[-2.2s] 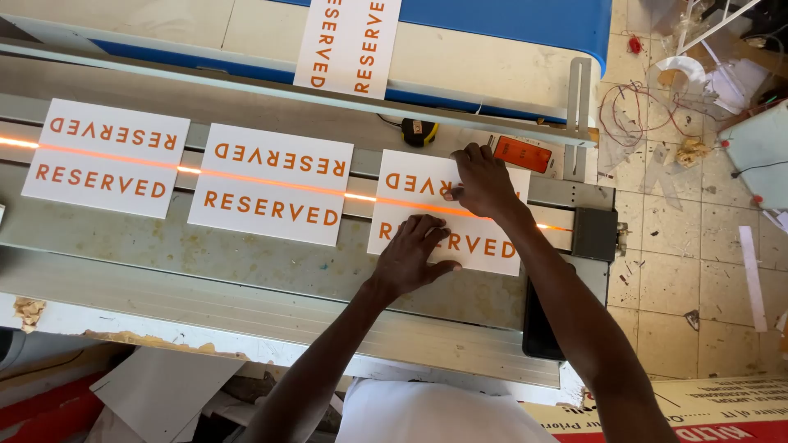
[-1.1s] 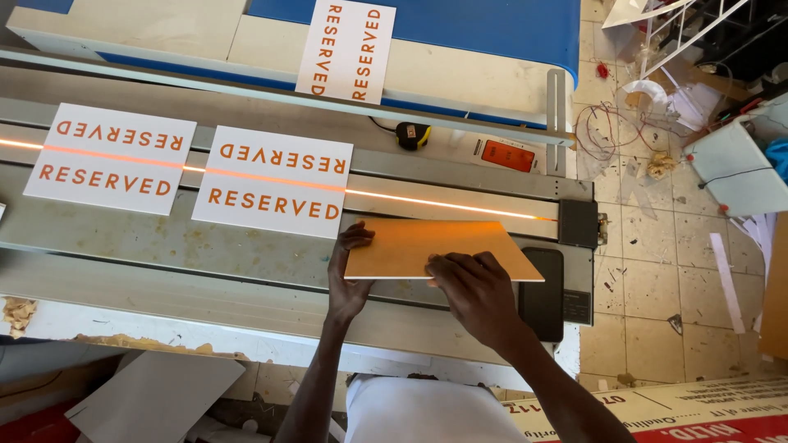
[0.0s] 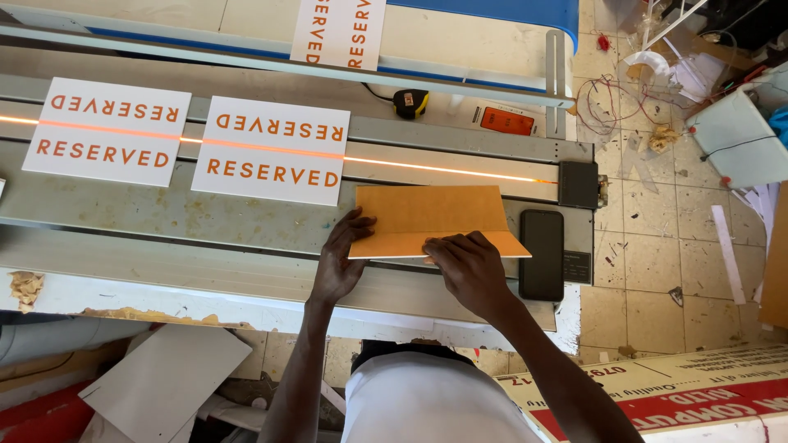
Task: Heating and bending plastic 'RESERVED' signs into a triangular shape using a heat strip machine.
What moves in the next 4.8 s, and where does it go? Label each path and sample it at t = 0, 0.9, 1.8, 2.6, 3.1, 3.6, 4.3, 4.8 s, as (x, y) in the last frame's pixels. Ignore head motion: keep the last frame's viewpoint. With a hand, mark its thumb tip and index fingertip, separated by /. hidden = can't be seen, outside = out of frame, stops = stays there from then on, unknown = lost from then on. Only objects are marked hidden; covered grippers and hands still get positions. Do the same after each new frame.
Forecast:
white RESERVED sign with orange backing: (435, 225) (431, 220) (433, 212) (435, 210) (434, 207) (431, 204) (430, 205) (434, 218)
left hand: (380, 250)/(376, 233) (379, 247)/(375, 238) (404, 233)/(390, 192) (410, 231)/(412, 217) (409, 227)/(412, 214) (408, 222)/(412, 205) (411, 222)/(410, 203) (405, 229)/(408, 210)
right hand: (435, 255)/(424, 249) (432, 247)/(426, 247) (432, 228)/(425, 230) (470, 228)/(454, 201) (461, 225)/(469, 213) (466, 222)/(464, 202) (467, 220)/(457, 202) (461, 243)/(465, 219)

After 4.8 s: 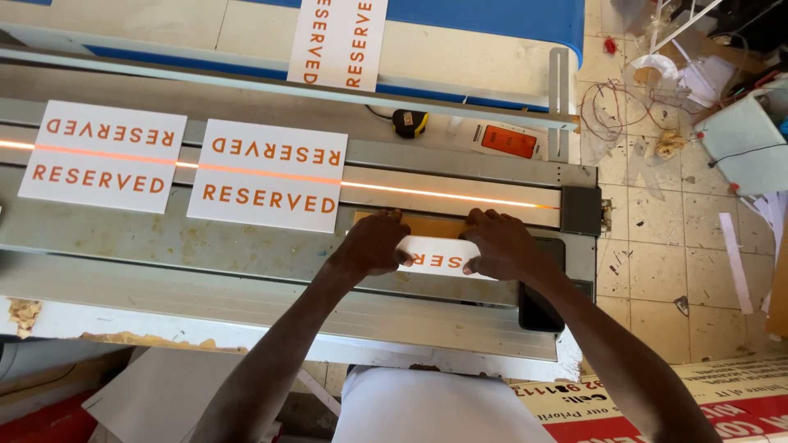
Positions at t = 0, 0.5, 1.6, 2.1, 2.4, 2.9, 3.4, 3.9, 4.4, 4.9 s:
white RESERVED sign with orange backing: (436, 245) (435, 245) (422, 271) (414, 343) (416, 335) (416, 327) stops
left hand: (407, 257)/(410, 236) (406, 256)/(406, 240) (397, 283)/(394, 273) (376, 335)/(395, 331) (382, 334)/(394, 326) (404, 344)/(395, 318) (403, 344)/(395, 322) stops
right hand: (463, 271)/(467, 245) (462, 268)/(461, 239) (461, 288)/(460, 287) (457, 350)/(450, 335) (453, 347)/(449, 332) (429, 346)/(453, 323) (431, 345)/(453, 326) stops

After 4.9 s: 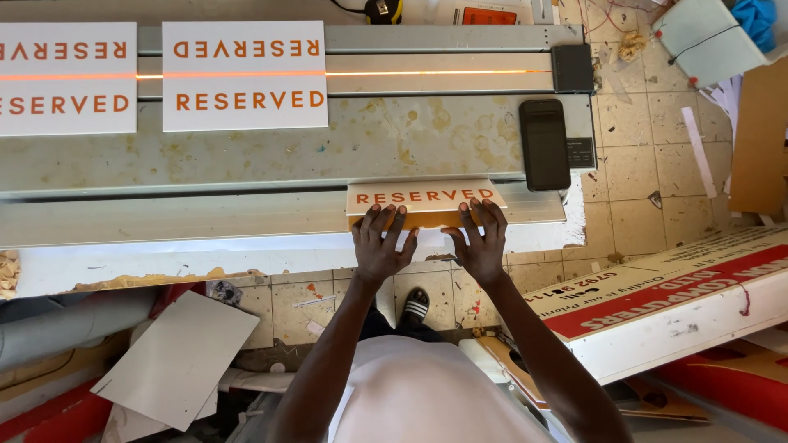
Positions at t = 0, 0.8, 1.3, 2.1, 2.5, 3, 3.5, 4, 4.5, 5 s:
white RESERVED sign with orange backing: (425, 203) (424, 204) (424, 205) (425, 207) (423, 206) (423, 204) (423, 205) (422, 203) (418, 206) (391, 219)
left hand: (416, 230)/(407, 208) (417, 231)/(408, 212) (416, 234)/(407, 215) (368, 232)/(359, 205) (366, 230)/(361, 211) (367, 229)/(363, 209) (355, 228)/(362, 205) (352, 227)/(357, 201) (355, 228)/(351, 197) (318, 242)/(311, 221)
right hand: (444, 227)/(461, 203) (443, 227)/(460, 208) (443, 229)/(459, 210) (442, 227)/(459, 204) (441, 227)/(457, 206) (468, 228)/(481, 198) (472, 225)/(480, 199) (473, 224)/(482, 200) (471, 223)/(481, 196) (444, 238)/(452, 217)

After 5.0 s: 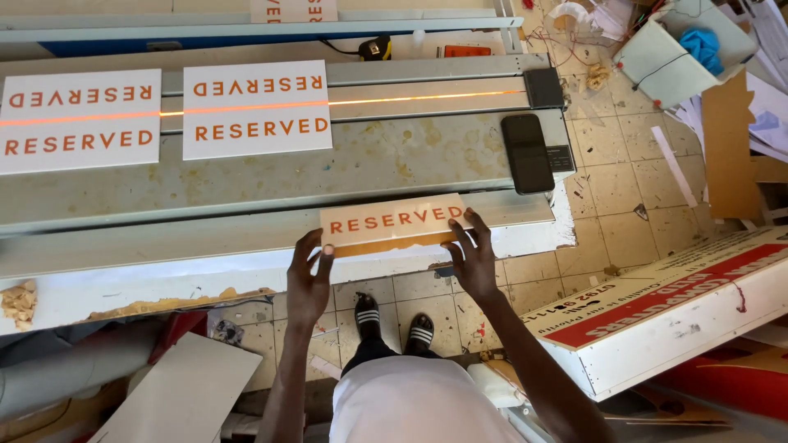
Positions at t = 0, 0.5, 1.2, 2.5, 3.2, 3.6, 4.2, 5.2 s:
white RESERVED sign with orange backing: (394, 225) (392, 218) (392, 206) (416, 145) stops
left hand: (329, 247)/(321, 230) (332, 220)/(316, 205) (313, 204)/(311, 189) (352, 155)/(342, 131) (347, 143)/(348, 132) (352, 143)/(355, 136) (351, 139)/(354, 136) (426, 133)/(425, 129)
right hand: (445, 242)/(450, 221) (438, 240)/(450, 219) (476, 201)/(472, 194) (468, 151)/(482, 113) (474, 137)/(470, 125) (473, 135)/(470, 123) stops

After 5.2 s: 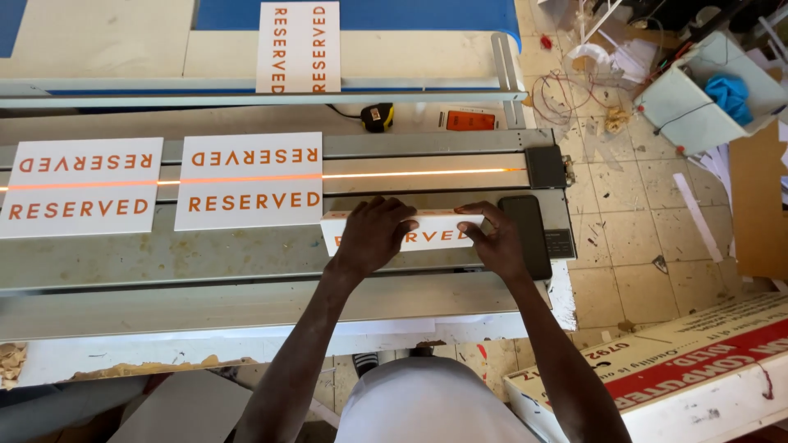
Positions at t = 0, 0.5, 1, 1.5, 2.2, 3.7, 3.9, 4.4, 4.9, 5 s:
left hand: (413, 223)/(414, 216) (419, 221)/(427, 216) (410, 220)/(413, 214) (334, 217)/(339, 209) (342, 257)/(333, 212) (340, 253)/(344, 219) (341, 252)/(344, 218) (342, 253)/(334, 210) stops
right hand: (459, 223)/(459, 213) (439, 217)/(432, 215) (441, 217)/(436, 214) (444, 218)/(438, 215) (457, 245)/(465, 209) (461, 238)/(470, 213) (460, 239)/(471, 212) (454, 243)/(468, 200) (450, 249)/(480, 189) (454, 240)/(473, 193)

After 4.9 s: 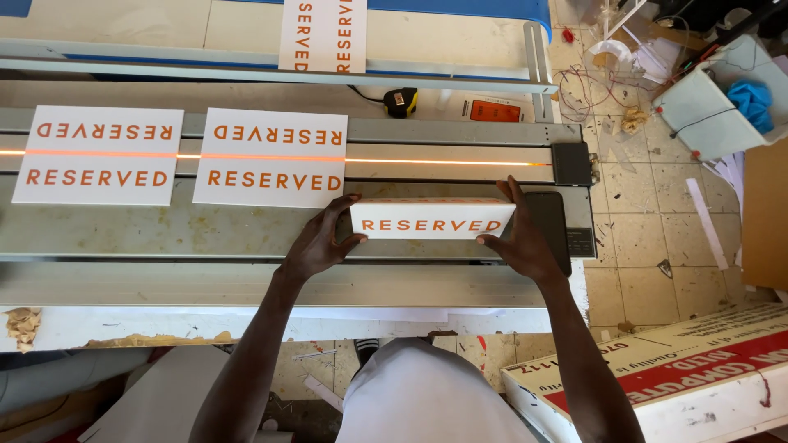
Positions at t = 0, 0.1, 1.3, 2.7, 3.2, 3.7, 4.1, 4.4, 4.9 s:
white RESERVED sign with orange backing: (431, 219) (430, 220) (434, 216) (426, 215) (418, 216) (421, 214) (418, 217) (412, 216) (423, 215)
left hand: (361, 237)/(356, 199) (360, 238)/(355, 196) (342, 230)/(327, 186) (395, 223)/(406, 198) (406, 228)/(412, 206) (409, 225)/(422, 188) (400, 223)/(385, 174) (380, 231)/(357, 182) (370, 232)/(359, 191)
right hand: (473, 237)/(507, 178) (477, 229)/(501, 182) (429, 231)/(416, 199) (466, 235)/(459, 197) (440, 230)/(431, 203) (445, 226)/(431, 204) (446, 230)/(432, 205) (439, 234)/(427, 195) (428, 228)/(417, 195)

